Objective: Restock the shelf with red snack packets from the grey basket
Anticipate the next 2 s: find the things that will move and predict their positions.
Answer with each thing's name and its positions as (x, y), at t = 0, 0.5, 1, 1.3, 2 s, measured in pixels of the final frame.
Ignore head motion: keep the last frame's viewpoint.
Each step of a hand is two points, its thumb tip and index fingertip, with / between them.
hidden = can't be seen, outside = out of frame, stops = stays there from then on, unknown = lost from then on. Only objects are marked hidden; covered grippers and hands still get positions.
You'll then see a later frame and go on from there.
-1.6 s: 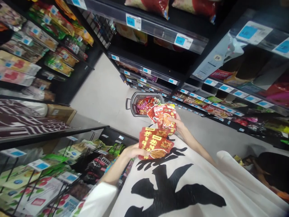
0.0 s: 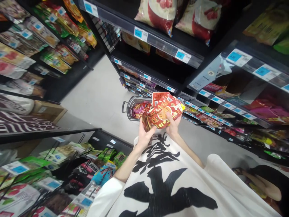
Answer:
dark red snack packets: (145, 126) (146, 117) (143, 120) (145, 121) (158, 125)
bunch of bright red snack packets: (166, 108) (166, 107) (160, 116) (160, 118) (154, 114)
right hand: (167, 113)/(176, 107) (169, 107)/(173, 104) (163, 113)/(169, 110) (161, 117)/(168, 112) (168, 117)/(162, 117)

